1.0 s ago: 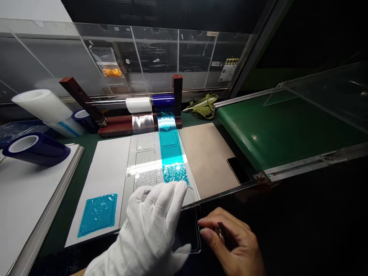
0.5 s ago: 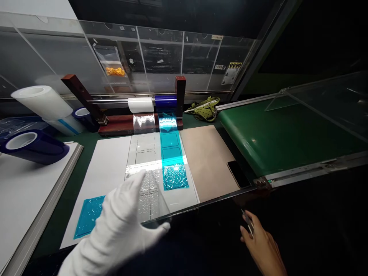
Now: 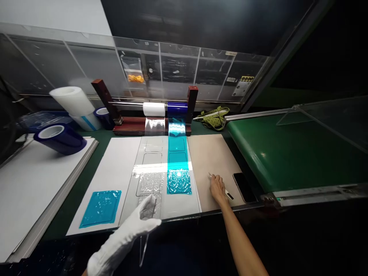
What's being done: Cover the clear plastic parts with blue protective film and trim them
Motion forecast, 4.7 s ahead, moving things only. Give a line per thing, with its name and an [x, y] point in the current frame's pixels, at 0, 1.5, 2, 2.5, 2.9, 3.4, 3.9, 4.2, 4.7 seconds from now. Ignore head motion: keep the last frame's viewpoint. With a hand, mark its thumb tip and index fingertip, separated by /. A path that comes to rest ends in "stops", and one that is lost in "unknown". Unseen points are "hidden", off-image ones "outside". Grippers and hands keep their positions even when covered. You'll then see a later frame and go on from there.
slim metal trimming knife: [221, 188] [217, 184] [217, 184] [217, 184] [217, 184] [217, 184] [216, 185] [218, 186] [207, 183]
blue protective film strip: [178, 147] [171, 143] [174, 146] [175, 148] [178, 149] [178, 160] [176, 158] [176, 160] [175, 162]
clear square plastic part: [148, 230] [176, 144] [176, 144] [176, 144] [176, 144] [178, 159] stops
square plastic part with blue film: [179, 182] [179, 182] [179, 182] [179, 182] [179, 182] [181, 210] [182, 207] stops
square plastic part with blue film: [178, 160] [178, 160] [178, 160] [178, 160] [178, 160] [179, 182] stops
left hand: [158, 216]/[152, 197] [142, 216]/[114, 212] unknown
right hand: [216, 182]/[212, 177] [159, 163]/[157, 146] [158, 163]/[153, 148] [188, 158]/[191, 160] [185, 165]/[189, 168] [187, 202]/[192, 194] [207, 180]/[210, 180] [210, 177]/[215, 177] [193, 184]/[194, 183]

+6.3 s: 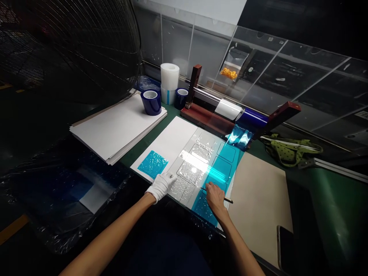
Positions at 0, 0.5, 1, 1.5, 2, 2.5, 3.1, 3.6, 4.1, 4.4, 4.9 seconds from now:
slim metal trimming knife: [220, 195] [213, 215] [202, 226] [192, 218] [201, 227] [190, 214] [215, 225] [227, 254] [231, 252] [219, 207] [233, 214]
square piece of clear film: [181, 189] [181, 189] [181, 189] [181, 189] [181, 189] [180, 191] [188, 174] [217, 181] [216, 186] stops
left hand: [173, 184]/[175, 178] [172, 183]/[174, 178] [164, 204]/[162, 204] [174, 198]/[173, 191] [172, 200]/[174, 190] [174, 196]/[175, 189] [190, 182]/[187, 182] [224, 176]/[220, 172] unknown
right hand: [211, 189]/[207, 193] [207, 205]/[206, 207] [198, 214]/[196, 215] [194, 215]/[193, 218] [199, 217]/[197, 218] [191, 215]/[190, 218] [220, 226]/[218, 228] [239, 254]/[234, 254] [237, 237]/[233, 236] [217, 197]/[213, 200] [228, 205]/[225, 209]

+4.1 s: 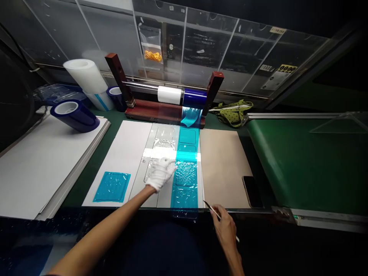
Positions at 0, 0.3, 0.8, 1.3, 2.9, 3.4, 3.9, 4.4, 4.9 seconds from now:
slim metal trimming knife: [219, 218] [197, 187] [210, 188] [197, 185] [172, 158] [179, 156] [187, 165] [185, 185] [177, 182]
square plastic part with blue film: [185, 197] [185, 197] [185, 197] [184, 199] [111, 188] stops
right hand: [212, 209]/[210, 209] [187, 184]/[186, 189] [200, 185]/[199, 189] [192, 183]/[190, 183] [164, 156]/[164, 158] [170, 157]/[172, 157] [180, 162]/[182, 165] [179, 180]/[179, 182] [174, 181]/[175, 184]

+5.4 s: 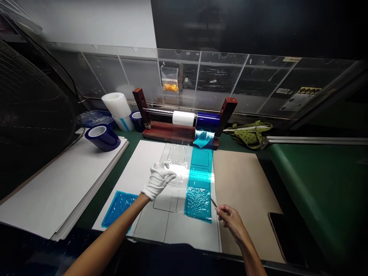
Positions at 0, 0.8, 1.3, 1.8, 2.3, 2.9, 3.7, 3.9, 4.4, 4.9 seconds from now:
slim metal trimming knife: [219, 210] [231, 203] [206, 181] [239, 193] [224, 212] [215, 236] [206, 220] [204, 220] [203, 218] [195, 192]
clear protective film strip: [179, 155] [179, 155] [179, 155] [179, 155] [179, 155] [179, 155] [179, 155] [179, 155] [179, 155] [173, 165]
square plastic part with blue film: [198, 203] [198, 203] [198, 203] [198, 203] [198, 203] [200, 216] [120, 209] stops
square piece of clear film: [198, 203] [198, 203] [198, 203] [198, 203] [198, 203] [200, 216] hidden hidden hidden hidden
square piece of clear film: [175, 173] [191, 175] [200, 175] stops
right hand: [216, 208]/[216, 211] [228, 201]/[228, 206] [196, 179]/[196, 184] [229, 190]/[228, 194] [218, 208]/[218, 209] [205, 215]/[207, 222] [199, 207]/[197, 204] [197, 208]/[195, 206] [196, 207]/[197, 207] [194, 191]/[194, 192]

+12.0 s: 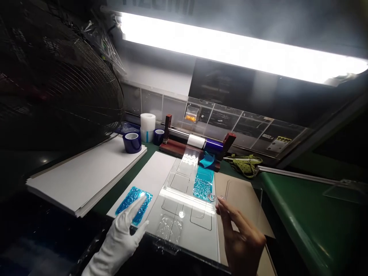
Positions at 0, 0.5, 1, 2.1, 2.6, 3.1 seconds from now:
pair of clear plastic parts joined by a sprue: [210, 199] [209, 203] [204, 201] [184, 194] [183, 203] [180, 202]
left hand: [146, 220]/[144, 198] [175, 229]/[163, 172] [181, 215]/[180, 167] [155, 204]/[158, 160] [173, 238]/[164, 182] [159, 212]/[173, 182]
right hand: [220, 208]/[218, 200] [218, 214]/[216, 205] [213, 217]/[213, 203] [214, 223]/[222, 175] [200, 245]/[205, 187] [206, 227]/[199, 181]

